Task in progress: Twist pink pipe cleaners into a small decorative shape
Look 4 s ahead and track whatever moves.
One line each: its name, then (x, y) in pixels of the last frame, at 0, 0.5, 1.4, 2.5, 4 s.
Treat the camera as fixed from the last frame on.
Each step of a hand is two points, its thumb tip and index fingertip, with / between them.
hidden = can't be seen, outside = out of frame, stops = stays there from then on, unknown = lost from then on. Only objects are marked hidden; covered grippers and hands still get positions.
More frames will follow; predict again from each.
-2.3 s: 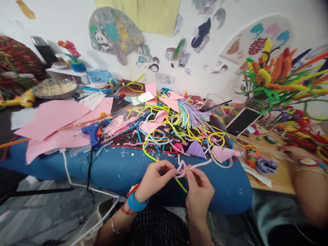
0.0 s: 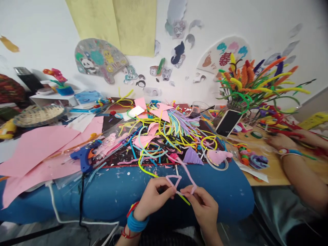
pink pipe cleaner: (181, 191) (184, 194) (180, 192) (184, 201) (178, 200)
left hand: (177, 188)/(175, 197) (179, 196)/(178, 205) (175, 182)/(179, 189) (178, 200)/(178, 208) (173, 186)/(176, 192)
right hand: (186, 193)/(185, 193) (186, 198)/(188, 197) (185, 200)/(179, 199) (181, 198)/(182, 200) (179, 204)/(179, 205)

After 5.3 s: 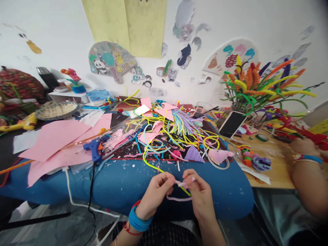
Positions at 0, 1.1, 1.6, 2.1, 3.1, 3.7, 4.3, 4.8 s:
pink pipe cleaner: (174, 188) (171, 202) (170, 197) (173, 205) (171, 185) (170, 190) (183, 181) (185, 179)
left hand: (176, 177)/(175, 185) (176, 186)/(179, 188) (178, 184)/(179, 189) (178, 188)/(182, 192) (174, 176)/(175, 183) (173, 175)/(175, 178) (178, 184)/(180, 191) (181, 186)/(181, 188)
right hand: (186, 178)/(186, 186) (178, 181)/(178, 185) (182, 189)/(180, 193) (181, 184)/(183, 188) (182, 185)/(182, 173) (172, 207)/(166, 202) (186, 173)/(179, 173) (188, 174)/(181, 171)

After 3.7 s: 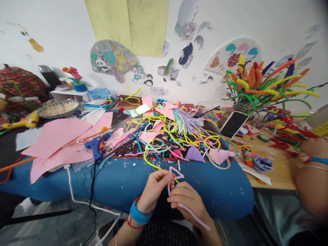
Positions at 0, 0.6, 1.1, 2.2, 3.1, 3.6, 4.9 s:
pink pipe cleaner: (170, 189) (184, 180) (185, 178) (185, 184) (167, 188) (175, 180) (179, 179)
left hand: (173, 174)/(176, 177) (179, 183)/(180, 190) (181, 185)/(182, 187) (175, 182)/(178, 180) (169, 173)/(169, 171) (169, 173)/(170, 168) (177, 185)/(176, 175)
right hand: (172, 205)/(167, 201) (186, 172)/(180, 172) (188, 174)/(182, 171) (192, 184)/(185, 184) (171, 194)/(165, 191) (171, 185)/(166, 181) (182, 175)/(179, 179)

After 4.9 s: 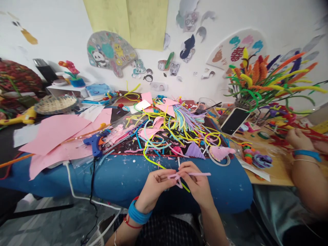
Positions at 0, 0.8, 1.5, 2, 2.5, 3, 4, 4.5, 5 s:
pink pipe cleaner: (179, 176) (174, 175) (178, 177) (179, 176) (178, 177) (177, 180) (174, 179) (176, 186) (178, 191)
left hand: (177, 181)/(176, 172) (171, 173)/(171, 170) (175, 177)/(176, 177) (178, 176)/(181, 179) (179, 183)/(178, 180) (175, 176)/(175, 171) (175, 178)/(173, 182) (171, 175)/(172, 179) (170, 193)/(174, 201)
right hand: (182, 172)/(178, 176) (177, 181)/(173, 180) (178, 177)/(177, 177) (180, 176)/(179, 176) (179, 172)/(179, 176) (180, 189)/(175, 186) (175, 193)/(175, 188) (185, 189)/(182, 191) (188, 190)/(187, 190)

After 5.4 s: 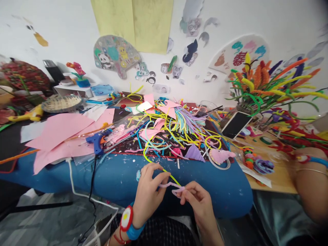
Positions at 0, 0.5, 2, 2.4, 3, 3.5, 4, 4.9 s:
pink pipe cleaner: (174, 188) (174, 199) (155, 170) (149, 184) (154, 199) (160, 212) (163, 214) (165, 217)
left hand: (165, 178)/(170, 175) (175, 188)/(175, 201) (160, 172)/(167, 178) (159, 178)/(167, 180) (159, 189)/(166, 191) (167, 194)/(174, 197) (171, 196)/(177, 200) (172, 197)/(180, 203)
right hand: (184, 190)/(185, 193) (179, 196)/(177, 201) (193, 184)/(189, 186) (181, 189)/(179, 186) (182, 193)/(179, 188) (183, 197)/(183, 196) (185, 193)/(184, 193) (197, 184)/(192, 186)

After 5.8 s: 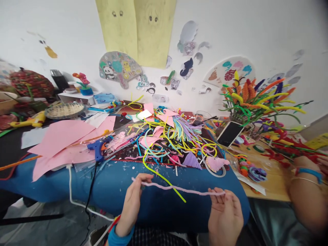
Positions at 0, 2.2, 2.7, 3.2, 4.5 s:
pink pipe cleaner: (177, 188) hidden hidden (154, 157) (157, 155)

